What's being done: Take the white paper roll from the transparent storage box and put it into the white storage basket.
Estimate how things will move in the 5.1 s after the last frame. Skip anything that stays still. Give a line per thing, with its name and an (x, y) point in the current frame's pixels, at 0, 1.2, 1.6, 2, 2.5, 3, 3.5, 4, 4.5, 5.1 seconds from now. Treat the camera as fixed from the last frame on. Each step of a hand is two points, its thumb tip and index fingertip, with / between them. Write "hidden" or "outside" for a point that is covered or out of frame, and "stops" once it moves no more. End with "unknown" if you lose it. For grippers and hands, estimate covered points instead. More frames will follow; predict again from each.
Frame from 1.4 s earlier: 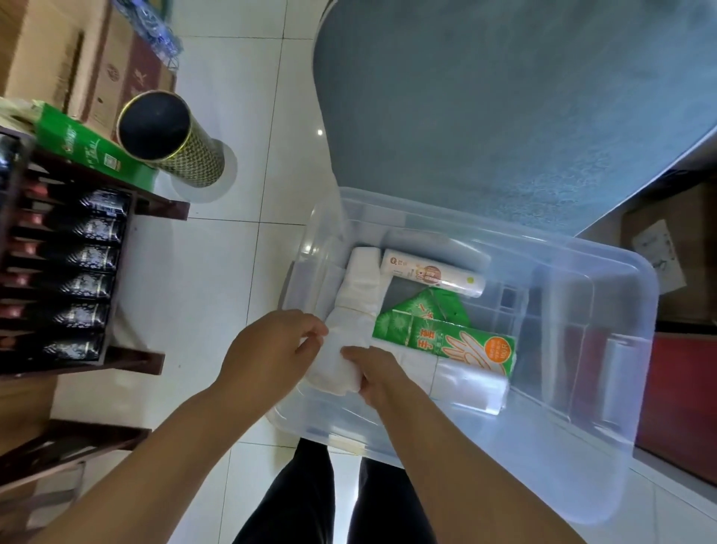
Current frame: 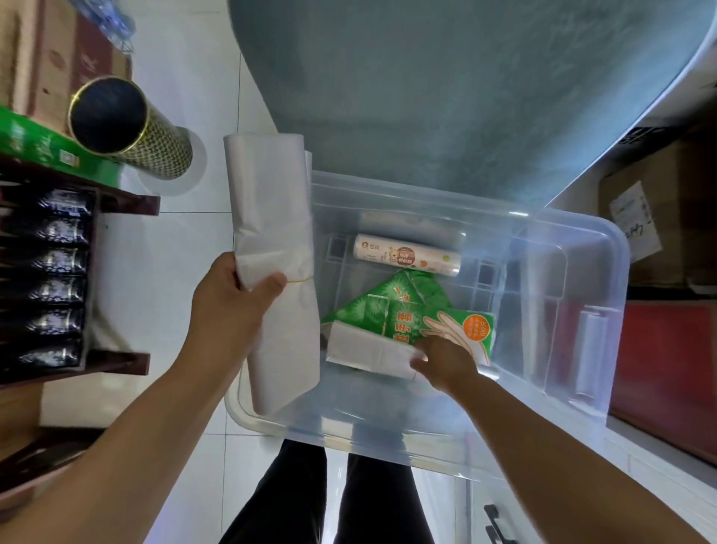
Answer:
white paper roll with rubber band: (274, 275) hidden hidden hidden hidden outside stops

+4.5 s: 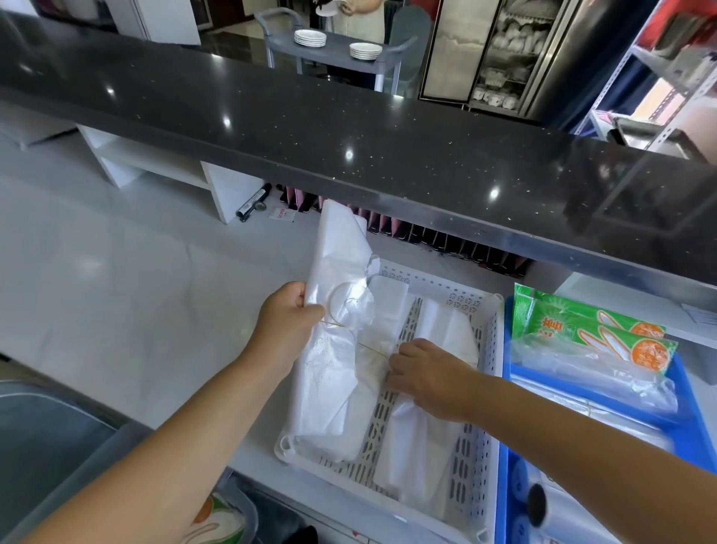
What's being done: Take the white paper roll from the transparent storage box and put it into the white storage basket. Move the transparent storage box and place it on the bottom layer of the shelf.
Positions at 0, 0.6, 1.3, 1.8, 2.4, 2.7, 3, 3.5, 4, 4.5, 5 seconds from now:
transparent storage box: (190, 510) (190, 510) (190, 510) (190, 510) (190, 510) (190, 510) (190, 510) (190, 510) (190, 510) (190, 510) outside
white paper roll with rubber band: (334, 320) (421, 266) (386, 384) (381, 379) (377, 377) (381, 377) (385, 373) (389, 368) stops
loose white paper roll: (428, 398) (460, 403) (467, 406) (426, 394) (427, 396) (434, 400) (439, 395) (443, 389) stops
left hand: (316, 314)/(314, 310) (361, 248)/(381, 247) (366, 370)/(388, 377) (383, 363)/(394, 363) (369, 398)/(373, 382) (408, 434)/(419, 389) (414, 422)/(429, 383) (416, 442)/(413, 417) outside outside outside
right hand: (417, 397)/(392, 392) (466, 393)/(449, 392) (473, 398)/(460, 395) (420, 381)/(407, 383) (421, 388)/(408, 357) (425, 377)/(422, 339) (454, 409)/(444, 380) (471, 491)/(462, 475) outside outside outside

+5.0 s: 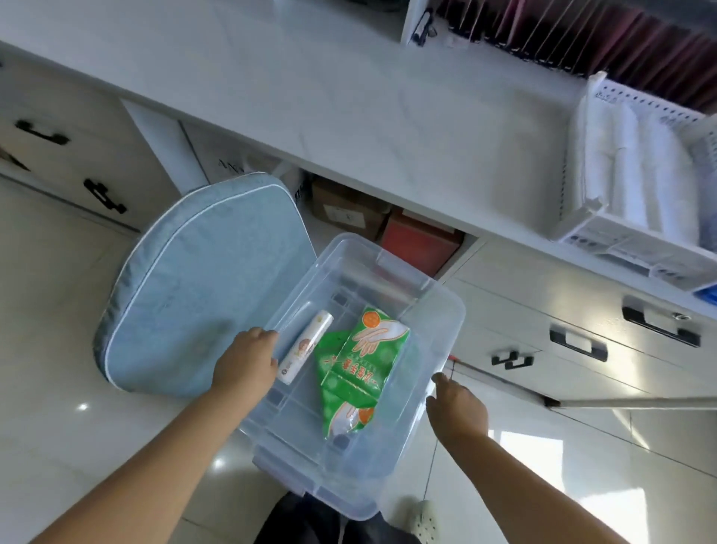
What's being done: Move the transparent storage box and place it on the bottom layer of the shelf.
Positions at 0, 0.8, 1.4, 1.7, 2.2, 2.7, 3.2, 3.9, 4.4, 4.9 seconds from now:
transparent storage box: (350, 376) (401, 423) outside outside outside outside outside outside outside outside
left hand: (269, 355)/(270, 341) (330, 370)/(322, 365) outside outside outside outside outside outside outside outside
right hand: (435, 396)/(431, 379) (487, 471)/(496, 455) outside outside outside outside outside outside outside outside

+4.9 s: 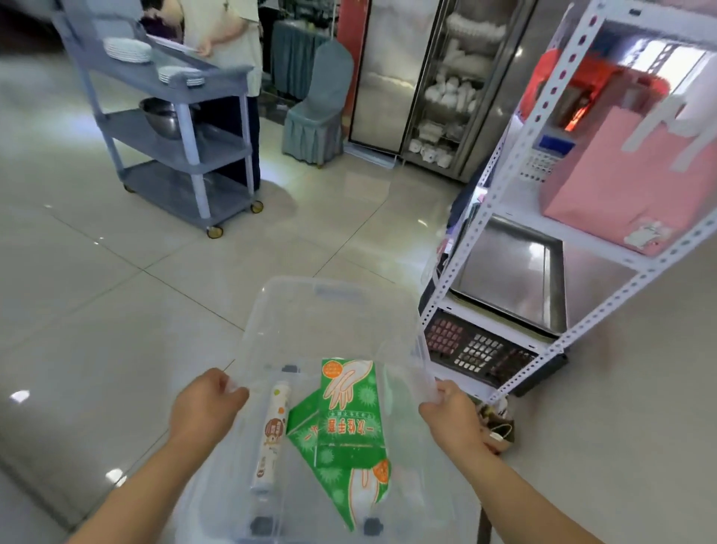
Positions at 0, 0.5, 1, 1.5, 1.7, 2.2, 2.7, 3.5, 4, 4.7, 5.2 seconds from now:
transparent storage box: (334, 417) (330, 264) (336, 195) (340, 156) (347, 147) (386, 151) (409, 165) (425, 207) (439, 219) (445, 214) (443, 220)
left hand: (239, 387)/(228, 392) (271, 239)/(266, 237) (292, 177)/(289, 175) (309, 137)/(306, 136) (322, 127)/(320, 126) (373, 132)/(371, 131) (404, 151)/(403, 148) (429, 194)/(430, 194) (447, 204)/(448, 206) (433, 200)/(433, 202) (431, 202)/(431, 203)
right hand: (424, 408)/(424, 393) (393, 266)/(396, 260) (381, 195)/(384, 190) (376, 164)/(382, 162) (381, 161)/(387, 160) (411, 169)/(417, 173) (423, 184)/(427, 188) (426, 223)/(431, 225) (446, 235)/(449, 239) (443, 227)/(445, 230) (447, 229)/(444, 233)

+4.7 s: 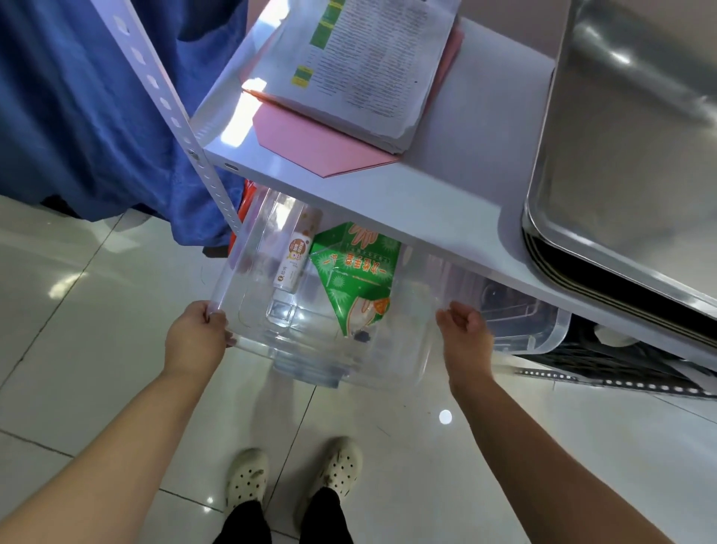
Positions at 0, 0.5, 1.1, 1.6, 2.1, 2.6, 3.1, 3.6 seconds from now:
transparent storage box: (334, 286) (330, 287) (322, 284) (291, 284) (310, 284) (319, 283) (350, 255) (355, 241)
transparent box lid: (510, 314) (497, 313) (437, 303) (391, 330) (329, 288) (333, 277) (357, 253) (358, 236)
left hand: (214, 312)/(223, 315) (214, 319)/(218, 318) (207, 318)/(217, 289) (190, 324)/(205, 303) (185, 317)/(198, 306) (208, 327)/(209, 330) (242, 260)/(247, 264) (273, 221)/(272, 227)
right hand: (438, 310)/(447, 303) (550, 325)/(533, 328) (412, 330)/(426, 332) (265, 354)/(293, 345) (195, 336)/(219, 323) (400, 378)/(426, 377) (429, 333)/(428, 336) (422, 288)/(429, 290)

